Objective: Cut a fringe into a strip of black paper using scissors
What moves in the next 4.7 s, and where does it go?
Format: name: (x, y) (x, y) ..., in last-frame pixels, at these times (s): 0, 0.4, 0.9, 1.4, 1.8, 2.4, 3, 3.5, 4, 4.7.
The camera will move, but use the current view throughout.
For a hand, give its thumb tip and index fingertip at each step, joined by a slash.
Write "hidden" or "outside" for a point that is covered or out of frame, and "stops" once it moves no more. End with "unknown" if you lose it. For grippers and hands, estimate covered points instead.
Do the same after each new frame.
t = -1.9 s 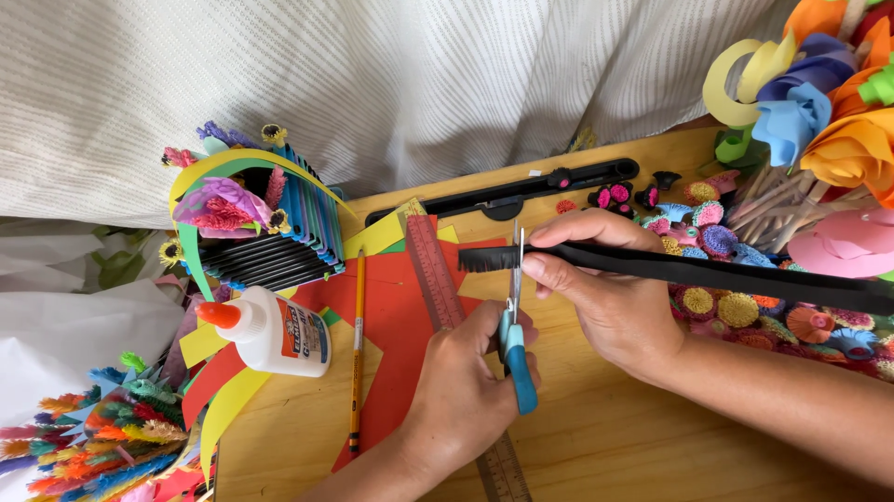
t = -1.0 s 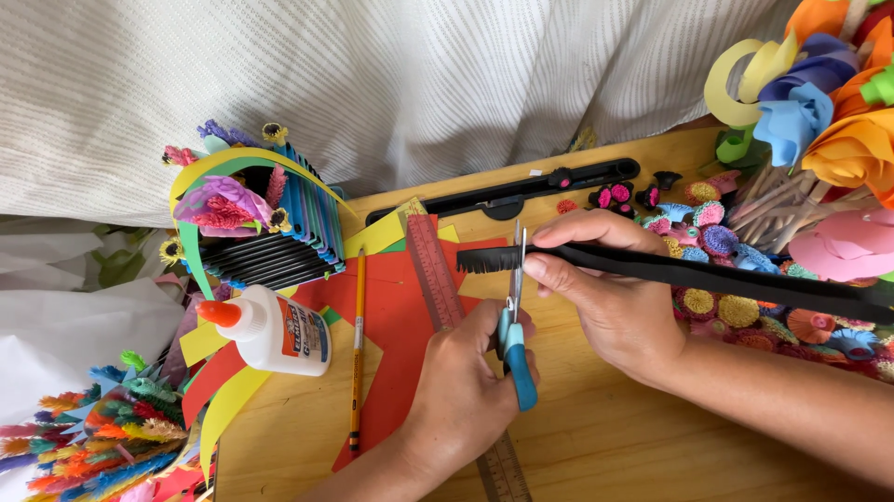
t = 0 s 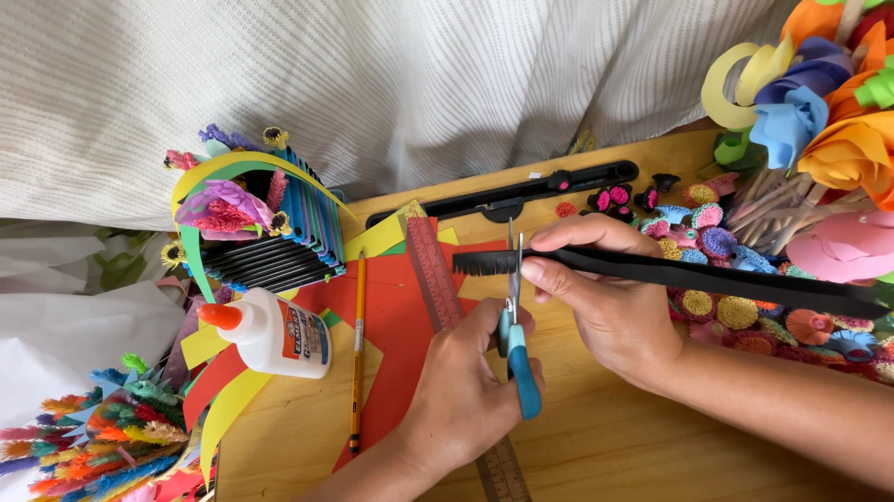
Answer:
black paper strip: (670, 273) (667, 272) (660, 271) (665, 273) (663, 274) (666, 275) (656, 276) (653, 273) stops

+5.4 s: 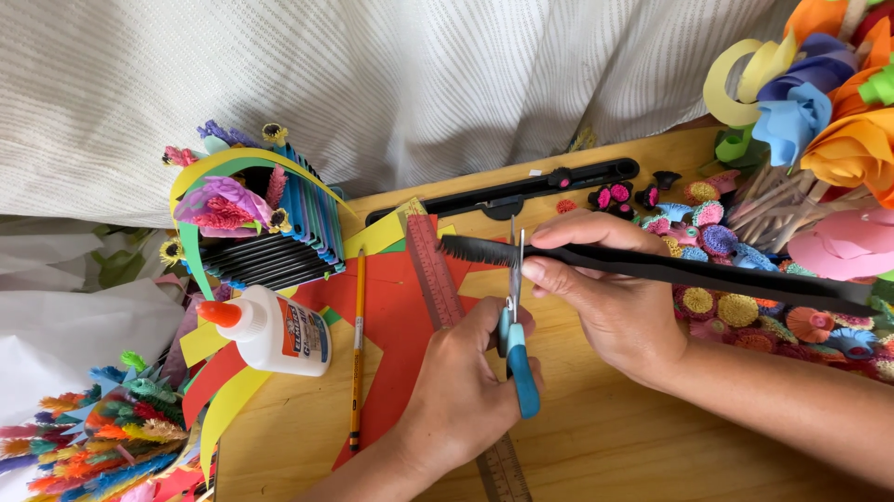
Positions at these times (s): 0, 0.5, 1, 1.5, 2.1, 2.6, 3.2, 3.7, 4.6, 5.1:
black paper strip: (654, 266) (651, 267) (648, 264) (648, 263) (649, 264) (639, 263) (643, 259) (640, 261) (629, 261) (630, 260)

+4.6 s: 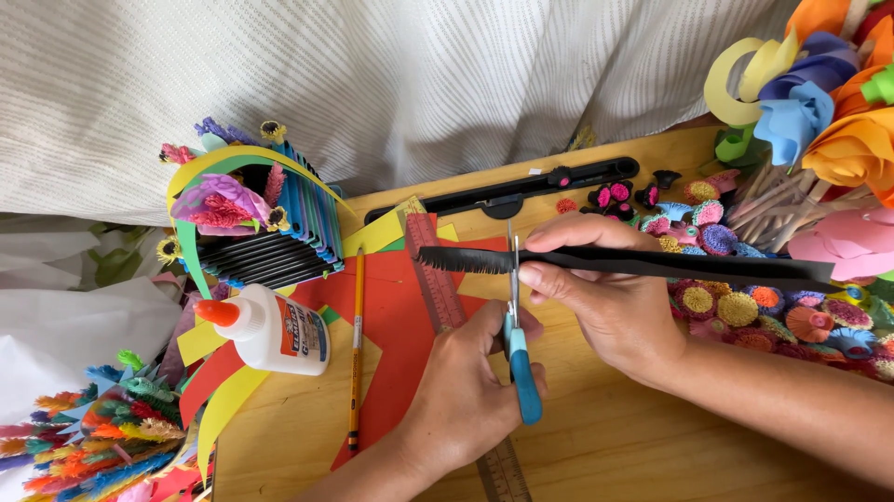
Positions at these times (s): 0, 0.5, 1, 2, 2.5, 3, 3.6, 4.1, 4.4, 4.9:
blue-handled scissors: (514, 325) (514, 325) (453, 289) (363, 262) (364, 265) (368, 264) (373, 261) (447, 286) (510, 321) (510, 315)
black paper strip: (629, 261) (630, 259) (669, 228) (646, 266) (627, 245) (622, 239) (641, 239) (673, 217) (680, 218) (628, 262)
left hand: (540, 374)/(533, 337) (537, 367)/(536, 345) (511, 322)/(505, 297) (439, 293)/(412, 252) (444, 300)/(411, 257) (441, 294)/(412, 253) (441, 289)/(412, 256) (501, 328)/(480, 294) (529, 374)/(526, 332) (525, 369)/(521, 324)
right hand: (527, 274)/(535, 251) (528, 270)/(536, 249) (574, 228)/(574, 210) (550, 276)/(542, 260) (544, 260)/(534, 243) (544, 260)/(536, 241) (549, 257)/(543, 235) (581, 214)/(583, 191) (586, 210)/(587, 189) (534, 264)/(539, 239)

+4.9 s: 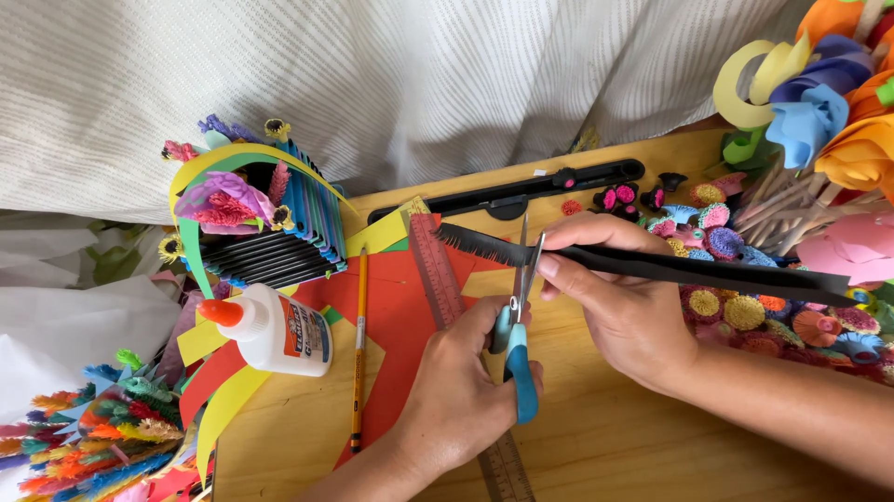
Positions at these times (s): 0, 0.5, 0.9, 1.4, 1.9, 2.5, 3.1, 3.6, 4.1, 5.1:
black paper strip: (640, 265) (627, 270) (620, 264) (620, 265) (628, 269) stops

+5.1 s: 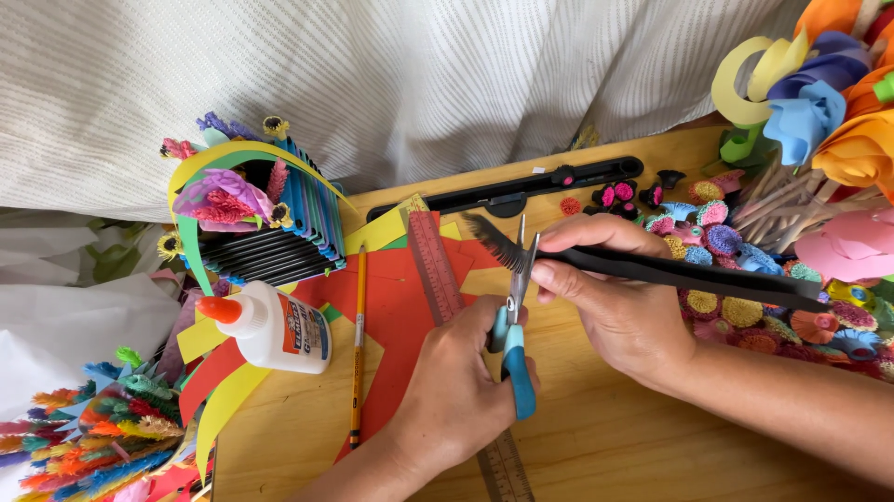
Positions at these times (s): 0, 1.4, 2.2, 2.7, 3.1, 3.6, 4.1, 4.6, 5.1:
black paper strip: (629, 266) (625, 266) (621, 266) (614, 262) (613, 262) (617, 262) (620, 260) (611, 261) (606, 261)

